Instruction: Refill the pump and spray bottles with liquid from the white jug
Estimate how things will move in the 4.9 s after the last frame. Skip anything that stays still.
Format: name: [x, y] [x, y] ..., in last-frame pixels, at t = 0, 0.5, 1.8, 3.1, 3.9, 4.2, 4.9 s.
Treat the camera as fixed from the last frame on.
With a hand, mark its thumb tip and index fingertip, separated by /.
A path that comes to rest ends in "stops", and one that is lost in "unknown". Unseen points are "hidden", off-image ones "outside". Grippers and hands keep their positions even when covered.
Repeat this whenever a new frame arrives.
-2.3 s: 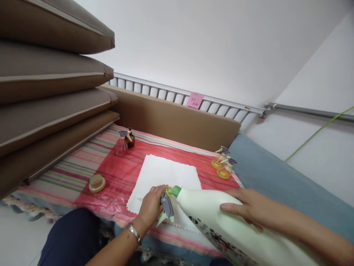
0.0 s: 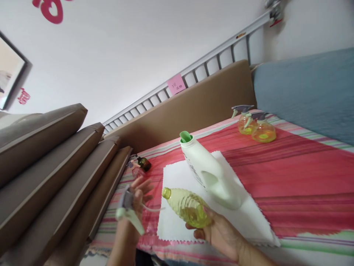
yellow spray bottle: [188, 207] [185, 218] [185, 214] [183, 218] [180, 221] [183, 222] [183, 222]
grey and pale green spray head: [128, 205] [82, 216] [139, 204] [139, 212] [136, 208] [139, 207] [140, 203]
left hand: [148, 193]/[147, 180] [100, 190]/[115, 178] [156, 188]/[167, 185] [158, 193]/[163, 205] [155, 193]/[162, 203] [156, 192]/[162, 202] [157, 190]/[163, 200]
right hand: [201, 206]/[188, 202] [198, 211]/[187, 207] [198, 209]/[187, 206] [192, 234]/[181, 211] [195, 218]/[180, 214] [195, 210]/[179, 220] [196, 211]/[180, 217]

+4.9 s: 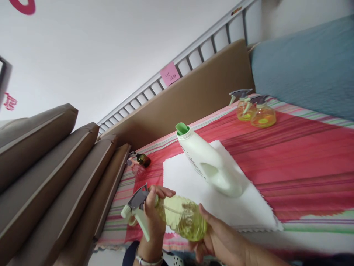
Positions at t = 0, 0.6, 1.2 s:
yellow spray bottle: [184, 217] [187, 219] [189, 223]
grey and pale green spray head: [137, 203] [142, 201] [144, 205]
left hand: [154, 187]/[162, 198] [159, 190]/[165, 200] [164, 195]/[167, 205]
right hand: [197, 205]/[181, 212] [198, 204]/[182, 219] [197, 205]/[182, 224]

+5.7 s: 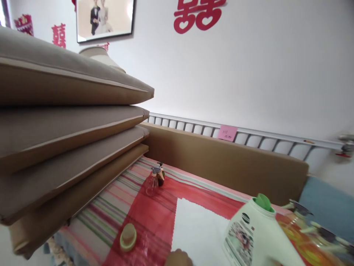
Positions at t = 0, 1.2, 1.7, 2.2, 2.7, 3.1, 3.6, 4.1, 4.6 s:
pink spray bottle: [152, 185] [185, 221] [181, 243] [183, 248] [185, 248] [182, 246] [179, 262] outside outside
grey and pink spray head: [157, 170] [185, 191] [165, 209] [156, 206] [153, 205] [150, 206] [150, 207] [146, 204] [170, 223]
left hand: outside [178, 220]/[178, 208] [178, 218]/[179, 221] [167, 205]/[169, 209] [165, 206]/[166, 209] [164, 204]/[166, 208] [164, 203]/[167, 210] [157, 197]/[162, 206] [181, 226]/[182, 221]

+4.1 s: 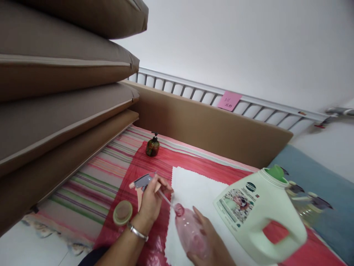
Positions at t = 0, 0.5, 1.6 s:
pink spray bottle: [191, 233] [200, 225] [217, 233]
grey and pink spray head: [142, 183] [173, 198] [185, 216]
left hand: [158, 175]/[164, 184] [187, 203]/[186, 196] [206, 224]/[203, 214]
right hand: [194, 249]/[197, 210] [201, 236]/[213, 213] [308, 236]/[309, 228]

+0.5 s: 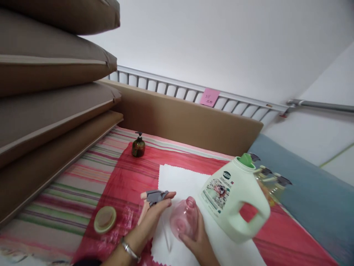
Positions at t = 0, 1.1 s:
pink spray bottle: [184, 219] [194, 223]
grey and pink spray head: [154, 197] [165, 213]
left hand: [168, 199]/[168, 193] [183, 217]/[183, 208]
right hand: [185, 228]/[196, 204] [269, 211]/[271, 204]

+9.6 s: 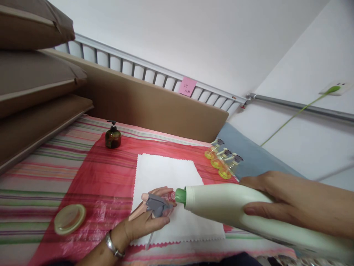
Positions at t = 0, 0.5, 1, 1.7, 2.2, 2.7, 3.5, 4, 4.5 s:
white detergent jug: [249, 211] hidden hidden [187, 162] stops
pink spray bottle: [168, 202] [167, 201] [165, 199] [164, 200] [164, 199] [163, 203] [162, 228] outside outside
grey and pink spray head: [155, 205] [154, 202] [150, 201] [151, 202] [150, 200] [145, 197] [43, 202] hidden outside
left hand: [167, 219]/[174, 203] [167, 215]/[173, 201] [165, 213]/[170, 195] [165, 214]/[170, 195] [163, 213]/[170, 195] [158, 209]/[164, 189] [91, 177]/[116, 169] [199, 221]/[199, 196] outside

